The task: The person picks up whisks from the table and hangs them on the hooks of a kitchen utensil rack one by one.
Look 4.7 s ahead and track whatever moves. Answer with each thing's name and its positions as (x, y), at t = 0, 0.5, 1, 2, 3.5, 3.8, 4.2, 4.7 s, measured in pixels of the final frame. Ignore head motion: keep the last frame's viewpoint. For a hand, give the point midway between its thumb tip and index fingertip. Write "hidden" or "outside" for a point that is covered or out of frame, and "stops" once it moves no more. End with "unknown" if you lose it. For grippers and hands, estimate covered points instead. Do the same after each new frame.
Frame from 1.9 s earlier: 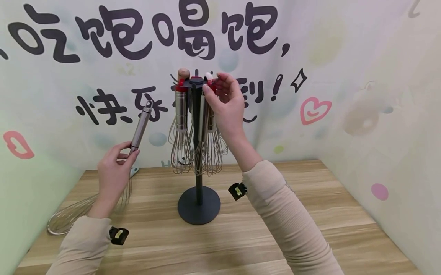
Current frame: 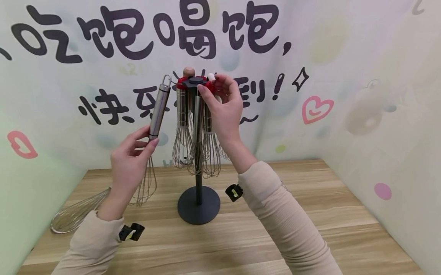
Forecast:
steel-handled whisk with hanging loop: (153, 138) (156, 138) (160, 141) (171, 142) (176, 138) stops
left hand: (153, 133) (156, 133) (160, 135) (171, 138) (177, 149) (174, 147) (162, 146) (147, 146)

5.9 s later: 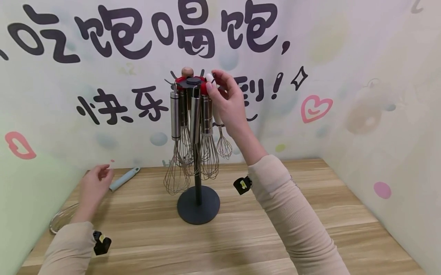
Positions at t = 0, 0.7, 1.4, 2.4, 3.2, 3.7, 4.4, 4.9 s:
whisk with light blue handle: (112, 189) (112, 189) (107, 189) (108, 193) (104, 190) (109, 179) (117, 169) (120, 167)
left hand: (110, 168) (103, 186) (103, 190) (110, 195) (108, 189) (114, 177) (119, 164) (121, 162)

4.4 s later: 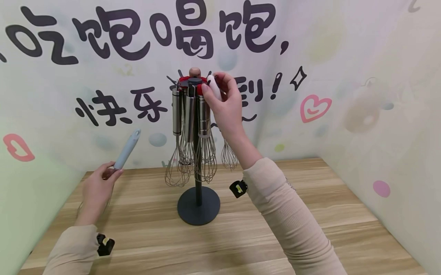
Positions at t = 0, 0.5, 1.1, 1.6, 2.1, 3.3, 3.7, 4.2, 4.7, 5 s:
whisk with light blue handle: (112, 173) (116, 171) (121, 164) (126, 159) (129, 154) (138, 147) (145, 146) (154, 145) (157, 142) (158, 143)
left hand: (118, 166) (120, 163) (123, 155) (127, 150) (130, 144) (139, 138) (146, 137) (154, 136) (157, 134) (158, 134)

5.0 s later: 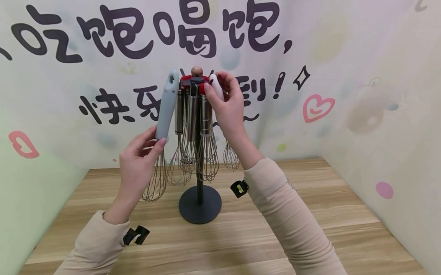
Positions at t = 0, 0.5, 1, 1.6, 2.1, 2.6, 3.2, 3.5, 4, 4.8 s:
whisk with light blue handle: (161, 141) (161, 142) (159, 141) (162, 143) (166, 142) (170, 142) (174, 142) stops
left hand: (161, 133) (161, 133) (160, 132) (164, 133) (166, 135) (170, 137) (173, 137) (174, 137) (175, 137) (171, 135)
right hand: (210, 80) (211, 80) (211, 80) (211, 80) (211, 80) (209, 80) (209, 80) (210, 79) (212, 79) (222, 81)

